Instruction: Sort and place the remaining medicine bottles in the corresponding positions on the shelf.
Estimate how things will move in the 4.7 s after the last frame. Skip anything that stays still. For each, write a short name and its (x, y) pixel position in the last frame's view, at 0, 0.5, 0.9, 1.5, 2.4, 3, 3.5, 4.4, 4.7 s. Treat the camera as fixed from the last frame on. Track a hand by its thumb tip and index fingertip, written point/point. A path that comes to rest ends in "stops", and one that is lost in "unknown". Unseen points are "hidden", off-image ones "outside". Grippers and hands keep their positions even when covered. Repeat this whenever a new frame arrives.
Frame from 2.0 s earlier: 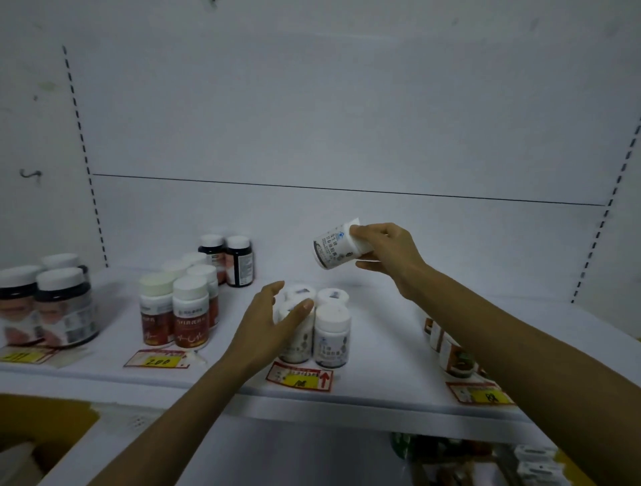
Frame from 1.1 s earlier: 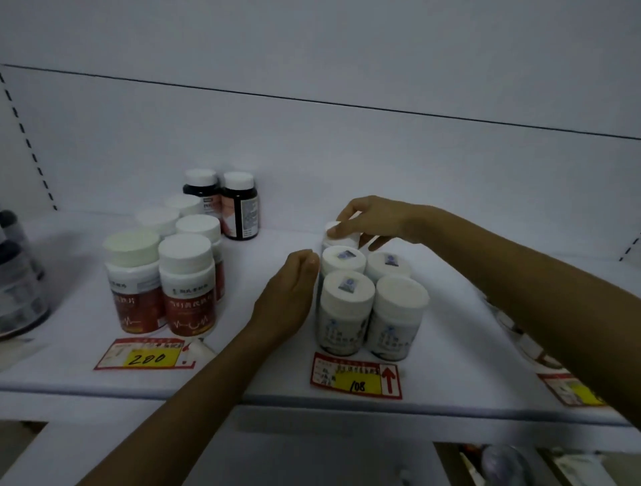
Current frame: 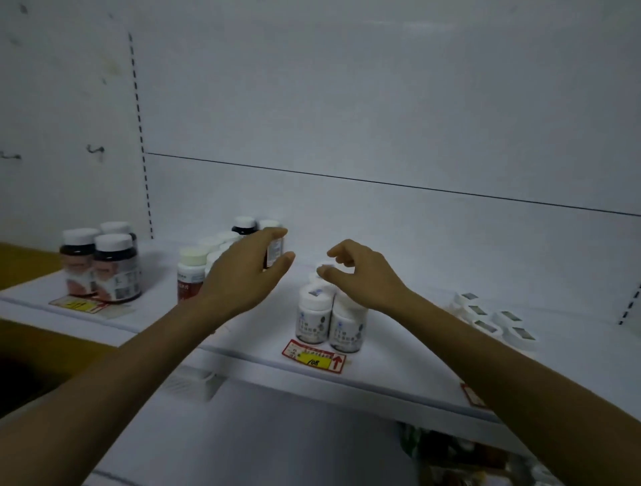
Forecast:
dark bottle with pink label and white cap: (272, 246) (272, 246) (272, 246) (272, 239) (318, 246) (319, 324) (159, 297) outside (54, 196)
left hand: (292, 249)/(286, 225) (232, 234)/(231, 204) (212, 217)/(220, 203) (220, 213)/(229, 195) (309, 274)/(300, 226) (322, 377)/(296, 304) (79, 356)/(108, 304) outside (22, 228)/(7, 172)
right hand: (318, 265)/(327, 252) (258, 232)/(272, 223) (258, 227)/(271, 211) (258, 229)/(269, 219) (338, 220)/(355, 213) (308, 332)/(330, 304) (150, 317)/(176, 285) (7, 214)/(27, 212) (83, 171)/(96, 179)

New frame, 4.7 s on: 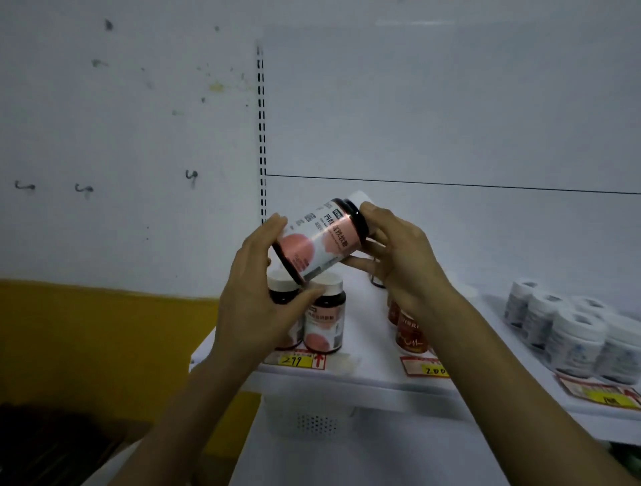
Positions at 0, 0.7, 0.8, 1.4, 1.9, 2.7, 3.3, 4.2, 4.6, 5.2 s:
dark bottle with pink label and white cap: (322, 240) (328, 227) (326, 235) (324, 268) stops
dark bottle with pink label and white cap: (378, 277) (378, 277) (378, 277) (378, 277) (378, 277) (382, 260) (310, 186) (352, 319) (382, 425) (456, 447)
left hand: (323, 284)/(284, 218) (272, 227)/(289, 225) (276, 231)/(295, 235) (285, 258)/(306, 257) (279, 240)/(305, 245) (332, 236)/(343, 225) (319, 214)/(314, 170) (377, 375)/(317, 298) outside/(334, 415) outside/(471, 479)
right hand: (361, 208)/(349, 215) (338, 210)/(349, 201) (334, 218)/(346, 210) (320, 267)/(330, 261) (336, 236)/(339, 241) (377, 243)/(387, 235) (335, 165)/(341, 154) (337, 372)/(379, 306) (351, 460)/(369, 384) (450, 459)/(422, 409)

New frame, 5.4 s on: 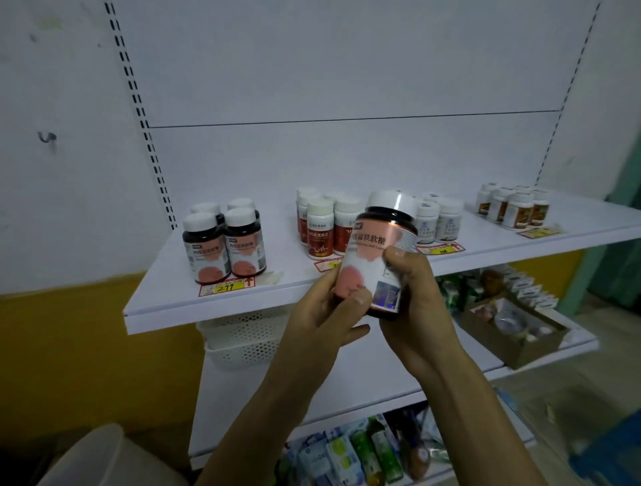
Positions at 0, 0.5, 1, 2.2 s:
dark bottle with pink label and white cap: (378, 255) (373, 241) (197, 163) (201, 197)
left hand: (377, 288)/(372, 275) (391, 300)/(346, 236) (222, 211)/(181, 159) (190, 197)/(219, 204)
right hand: (383, 259)/(361, 251) (398, 247)/(383, 228) (214, 124)/(223, 144) (209, 197)/(210, 201)

